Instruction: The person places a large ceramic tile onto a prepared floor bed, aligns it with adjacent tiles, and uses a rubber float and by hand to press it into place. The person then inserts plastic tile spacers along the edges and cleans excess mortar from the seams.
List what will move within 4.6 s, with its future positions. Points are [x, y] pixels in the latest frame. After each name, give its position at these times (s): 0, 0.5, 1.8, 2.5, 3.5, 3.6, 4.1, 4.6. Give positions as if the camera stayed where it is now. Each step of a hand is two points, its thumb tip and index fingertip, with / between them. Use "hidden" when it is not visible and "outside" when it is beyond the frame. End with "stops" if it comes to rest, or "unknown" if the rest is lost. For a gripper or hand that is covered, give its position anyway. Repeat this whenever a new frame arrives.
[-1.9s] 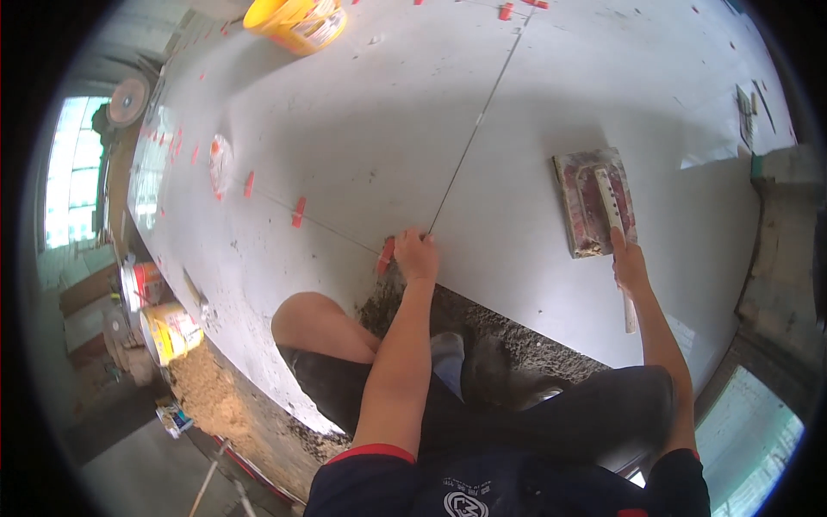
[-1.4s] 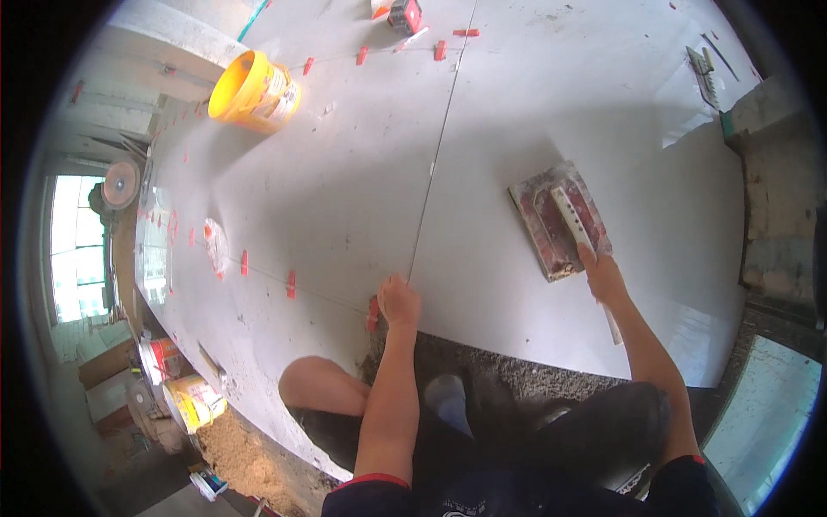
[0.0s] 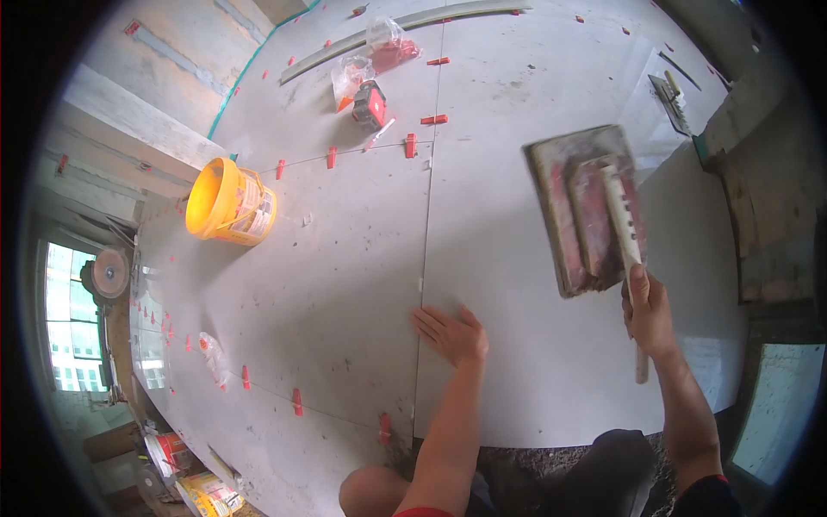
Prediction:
red rubber float with long white handle: [588, 211] [515, 229] [588, 202] [535, 198] [550, 220] [548, 215] [649, 241] [630, 242]
left hand: [461, 308]/[423, 309] [463, 307]/[424, 308] [464, 298]/[421, 299] [470, 296]/[426, 296] [466, 290]/[431, 289] [459, 292]/[427, 292] [444, 289]/[407, 290] [489, 298]/[453, 296]
right hand: [625, 272]/[617, 303] [512, 196]/[533, 199] [625, 258]/[619, 271] [554, 247]/[556, 277] [576, 246]/[573, 275] [588, 238]/[582, 271] [676, 279]/[661, 312] [631, 265]/[614, 298]

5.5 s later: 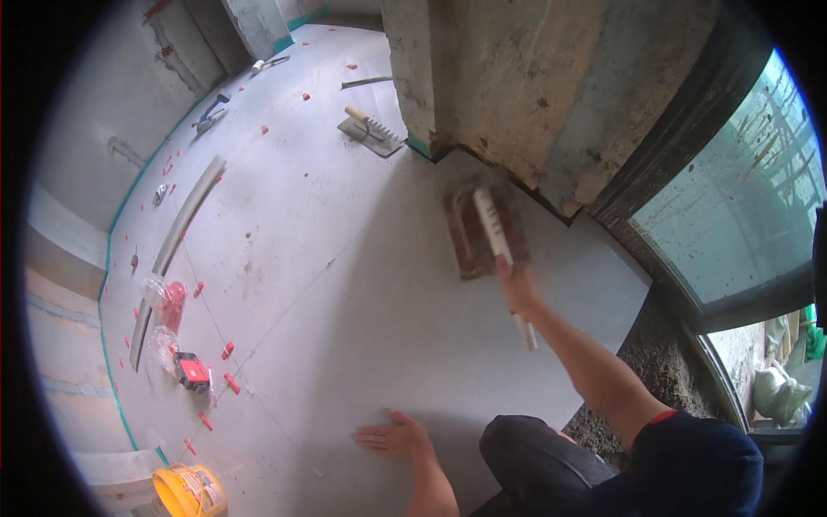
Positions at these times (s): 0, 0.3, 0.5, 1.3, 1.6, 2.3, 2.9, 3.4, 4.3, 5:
red rubber float with long white handle: [486, 230] [455, 225] [456, 266] [537, 303] [555, 325] [533, 338] [482, 353] [451, 377] [411, 438] [391, 413]
left hand: [385, 414]/[355, 433] [380, 417]/[350, 436] [383, 413]/[352, 431] [371, 410]/[343, 427] [368, 409]/[340, 427] [371, 406]/[342, 423] [442, 488]/[413, 499] [437, 486]/[406, 499] [437, 491]/[409, 499] [378, 464]/[352, 479]
right hand: [491, 252]/[498, 281] [482, 257]/[492, 283] [477, 274]/[491, 292] [566, 324]/[563, 357] [572, 347]/[566, 375] [556, 360]/[565, 379] [510, 353]/[529, 365] [492, 374]/[512, 364] [439, 432]/[462, 419] [426, 403]/[453, 409]

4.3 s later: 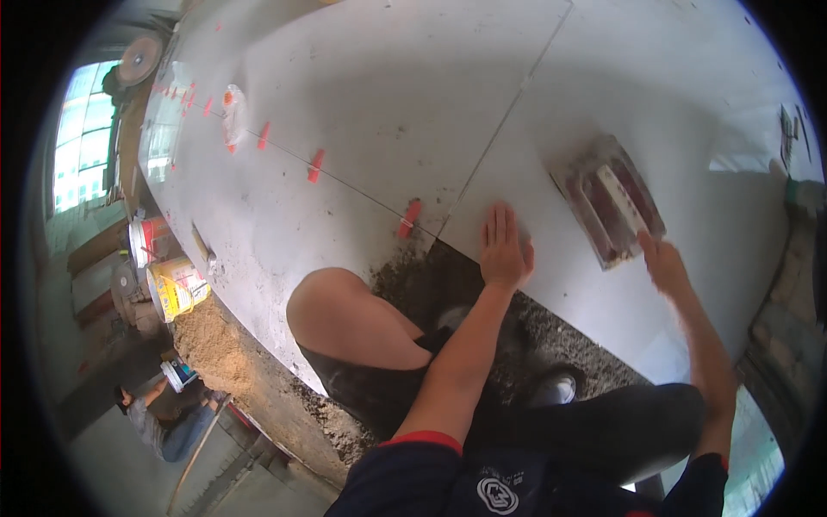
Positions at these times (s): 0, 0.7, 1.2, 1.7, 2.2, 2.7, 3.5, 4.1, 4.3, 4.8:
red rubber float with long white handle: [609, 202] [656, 180] [679, 107] [649, 37] [667, 57] [764, 178] [776, 231] [750, 218] [749, 307] [711, 343]
left hand: [522, 243]/[502, 211] [543, 163]/[507, 133] [580, 113]/[548, 79] [570, 91]/[534, 63] [566, 91]/[532, 63] [558, 89]/[525, 62] [541, 78]/[511, 54] [656, 174]/[638, 137] [644, 171]/[634, 136] [654, 165]/[633, 129]
right hand: [641, 237]/[644, 258] [687, 225]/[674, 252] [710, 142]/[697, 172] [682, 76]/[674, 106] [693, 111]/[682, 127] [752, 217]/[732, 232] [771, 265]/[752, 273] [746, 244]/[728, 249] [730, 340]/[716, 333] [699, 362]/[678, 359]

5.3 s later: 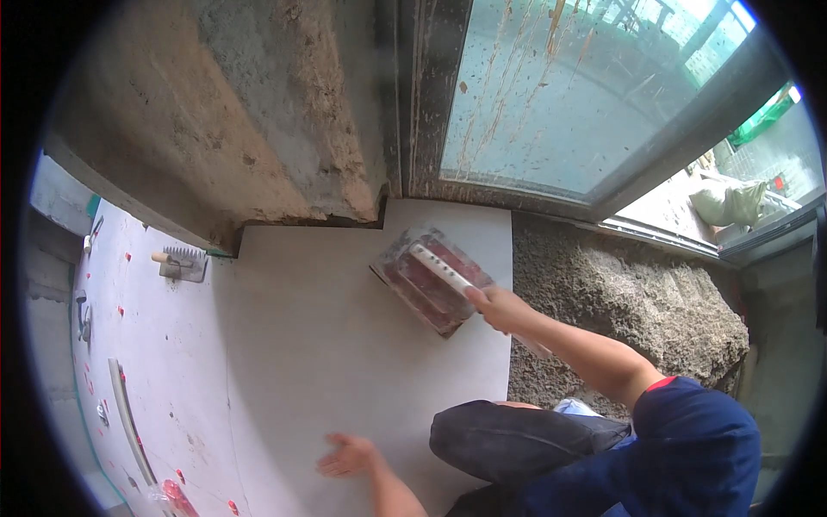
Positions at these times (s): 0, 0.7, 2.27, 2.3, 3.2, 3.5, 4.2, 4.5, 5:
red rubber float with long white handle: [433, 280] [346, 323] [316, 308] [323, 304] [419, 302] [445, 302] [378, 305] [280, 308] [292, 306]
left hand: [330, 434]/[319, 464] [335, 432]/[321, 461] [274, 409]/[254, 427] [273, 409]/[253, 426] [271, 405]/[251, 423] [269, 409]/[249, 426] [261, 404]/[241, 419] [252, 408]/[235, 424] [254, 398]/[235, 414]
right hand: [472, 291]/[481, 314] [379, 328]/[399, 336] [357, 315]/[391, 333] [370, 320]/[398, 333] [454, 319]/[471, 335] [479, 322]/[491, 337] [423, 329]/[440, 335] [322, 318]/[356, 325] [307, 306]/[335, 302]

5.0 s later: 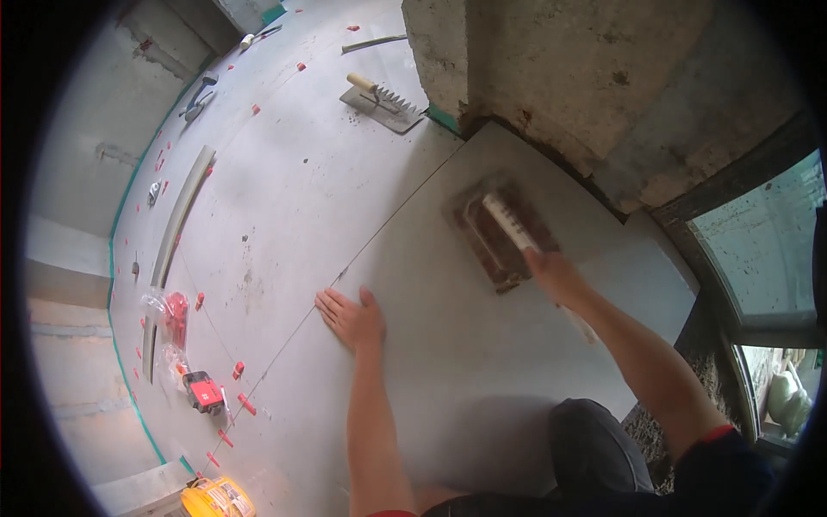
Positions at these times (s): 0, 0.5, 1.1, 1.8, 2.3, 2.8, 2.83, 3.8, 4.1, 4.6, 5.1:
red rubber float with long white handle: [501, 233] [423, 253] [442, 327] [328, 414] [326, 418] [340, 454] [339, 456] [364, 406] [442, 339] [465, 298] [461, 299]
left hand: [362, 291]/[324, 293] [359, 294]/[323, 294] [348, 404]/[316, 406] [345, 445]/[321, 455] [358, 451]/[331, 460] [408, 485]/[378, 495] [408, 486]/[379, 496] [365, 450]/[336, 457] [349, 443]/[321, 454] [339, 373]/[304, 376] [312, 297]/[280, 292]
right hand: [530, 245]/[542, 258] [463, 255]/[487, 284] [484, 332]/[505, 340] [364, 410]/[388, 401] [352, 419]/[386, 412] [394, 453]/[426, 446] [395, 457]/[425, 446] [407, 394]/[444, 398] [492, 321]/[520, 335] [507, 298]/[534, 319] [421, 220]/[420, 185]

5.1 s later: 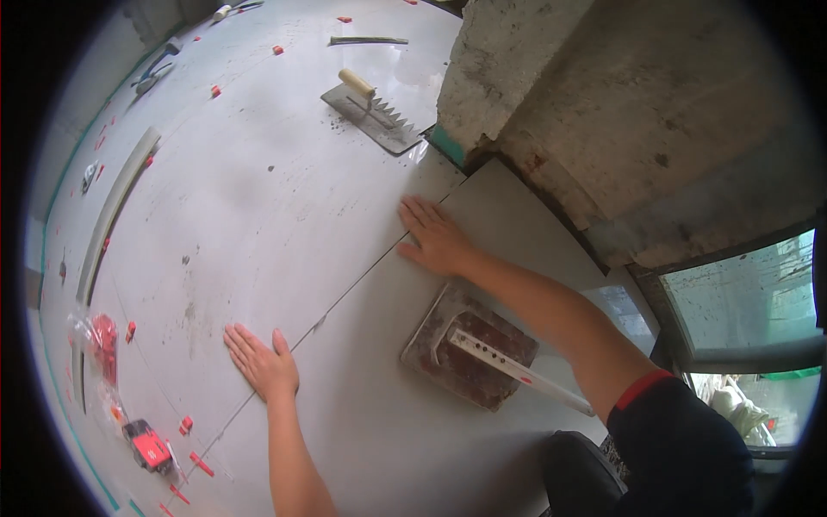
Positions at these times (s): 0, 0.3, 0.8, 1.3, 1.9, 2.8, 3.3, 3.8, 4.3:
left hand: [273, 335]/[234, 327] [262, 323]/[224, 312] [248, 343]/[217, 337] [332, 498]/[300, 496] outside outside outside [295, 452]/[257, 460] [287, 406]/[249, 402]
right hand: [411, 253]/[413, 213] [381, 223]/[388, 182] [490, 296]/[487, 257] [595, 396]/[600, 367] [615, 417]/[612, 411] [625, 393]/[615, 391] [620, 407]/[617, 400] [407, 465]/[375, 446] [233, 366]/[222, 324]

